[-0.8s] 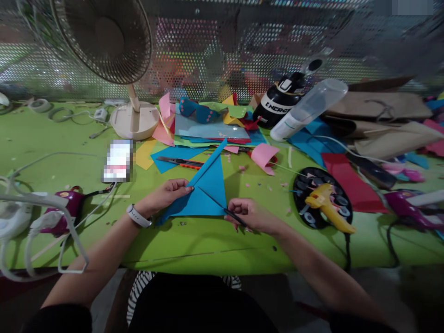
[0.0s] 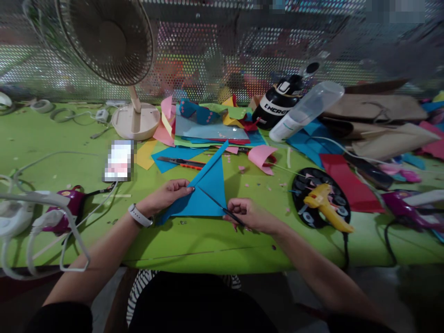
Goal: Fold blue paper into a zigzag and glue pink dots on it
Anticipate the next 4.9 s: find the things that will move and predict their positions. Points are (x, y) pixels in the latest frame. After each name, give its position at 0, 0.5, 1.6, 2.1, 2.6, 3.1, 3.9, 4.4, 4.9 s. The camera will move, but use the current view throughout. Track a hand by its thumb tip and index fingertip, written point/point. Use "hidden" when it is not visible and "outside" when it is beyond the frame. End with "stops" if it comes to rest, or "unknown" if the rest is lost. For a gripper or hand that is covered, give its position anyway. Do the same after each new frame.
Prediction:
folded blue paper: (203, 191) (203, 192) (195, 188) (198, 200) (200, 208) stops
black scissors: (223, 209) (223, 209) (231, 136) (226, 138) stops
left hand: (196, 190)/(190, 195) (196, 190)/(190, 196) (186, 185)/(186, 183) (190, 194)/(191, 194) (195, 204)/(198, 196) (191, 202)/(197, 201) (192, 202)/(194, 199) (194, 207)/(196, 201) (196, 224)/(202, 211)
right hand: (220, 222)/(232, 217) (222, 222)/(232, 217) (228, 141)/(233, 146) (230, 189)/(217, 177) (217, 211)/(210, 208) (207, 204)/(209, 209) (208, 205)/(206, 200) (207, 200)/(206, 193) (206, 199)/(204, 194)

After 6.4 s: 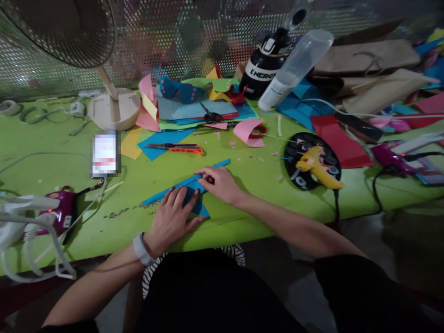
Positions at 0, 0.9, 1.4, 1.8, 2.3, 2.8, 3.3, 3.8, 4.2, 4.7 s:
left hand: (204, 219)/(198, 192) (204, 218)/(198, 192) (205, 218)/(198, 192) (205, 219)/(198, 193) (204, 219)/(200, 193) (208, 224)/(202, 191) (212, 224)/(205, 193) (209, 227)/(203, 194) (209, 227)/(203, 194) (195, 211)/(196, 194)
right hand: (198, 179)/(194, 176) (198, 179)/(194, 176) (198, 178)/(194, 176) (198, 178)/(194, 176) (199, 197)/(194, 180) (211, 214)/(204, 187) (211, 210)/(204, 187) (206, 188)/(215, 190) (207, 193)/(221, 191) (204, 190)/(221, 190)

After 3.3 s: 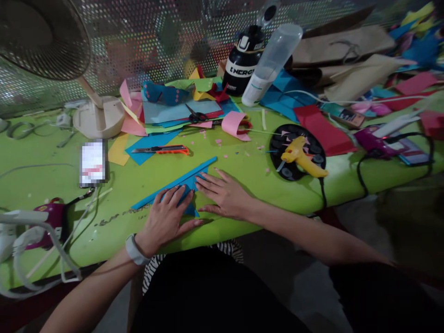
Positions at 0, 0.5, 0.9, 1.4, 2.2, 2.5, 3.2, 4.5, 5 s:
left hand: (201, 224)/(193, 194) (199, 228)/(191, 195) (198, 228)/(191, 195) (184, 213)/(184, 196) (175, 207)/(179, 202) (177, 203)/(178, 200) (175, 207)/(183, 199) (175, 208)/(186, 197) (174, 209)/(186, 197)
right hand: (199, 211)/(193, 188) (194, 189)/(203, 190) (195, 194)/(209, 191) (192, 192)/(208, 190) (191, 208)/(185, 203) (185, 201)/(186, 201) (183, 191)/(184, 192) (190, 189)/(189, 186) (190, 190)/(189, 186)

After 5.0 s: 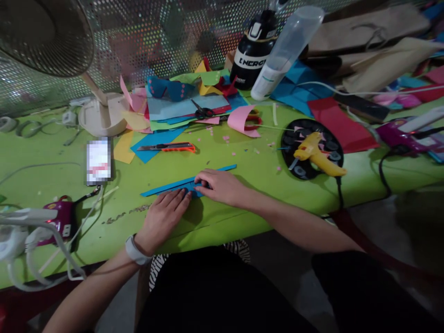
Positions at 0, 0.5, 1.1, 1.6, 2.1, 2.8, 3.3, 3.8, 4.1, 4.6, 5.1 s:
left hand: (180, 207)/(193, 195) (196, 226)/(194, 193) (198, 229)/(195, 194) (197, 229)/(194, 195) (197, 228)/(195, 195) (195, 231)/(192, 198) (193, 232)/(191, 198) (182, 236)/(181, 205) (188, 202)/(181, 214) (196, 203)/(183, 212) (176, 207)/(163, 219)
right hand: (197, 188)/(195, 185) (197, 189)/(196, 184) (197, 189)/(195, 185) (198, 187)/(194, 186) (199, 187)/(190, 184) (195, 193)/(198, 189) (193, 202)/(203, 203) (198, 202)/(204, 204) (200, 202)/(205, 204) (198, 202)/(204, 204) (196, 204)/(204, 204)

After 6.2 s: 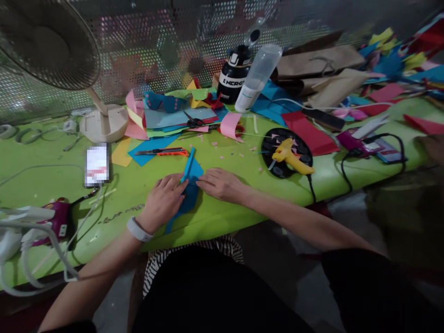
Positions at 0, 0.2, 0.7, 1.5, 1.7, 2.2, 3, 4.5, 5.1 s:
left hand: (184, 195)/(189, 184) (184, 193)/(191, 185) (187, 194)/(191, 185) (196, 202)/(196, 183) (196, 202)/(196, 184) (198, 203)/(198, 182) stops
right hand: (203, 189)/(195, 186) (202, 188)/(195, 185) (203, 181)/(196, 182) (198, 178)/(201, 179) (198, 178)/(201, 178) (199, 176)/(203, 177) (204, 171)/(203, 172) (205, 173)/(209, 172) (194, 178)/(210, 180)

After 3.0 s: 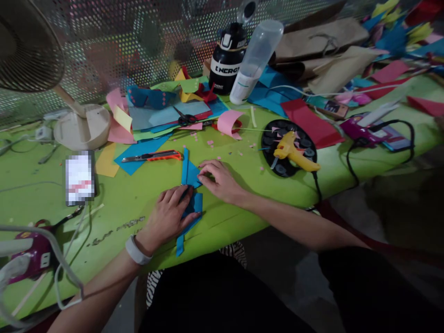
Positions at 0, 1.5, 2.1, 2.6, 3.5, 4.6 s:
left hand: (198, 214)/(195, 190) (199, 214)/(195, 189) (198, 215)/(194, 192) (197, 214)/(193, 191) (188, 198)/(182, 191) (188, 197)/(184, 190)
right hand: (200, 178)/(199, 178) (201, 180)/(205, 178) (189, 187)/(207, 186) (193, 194)/(210, 190) (195, 193)/(208, 191) (193, 188)/(197, 186)

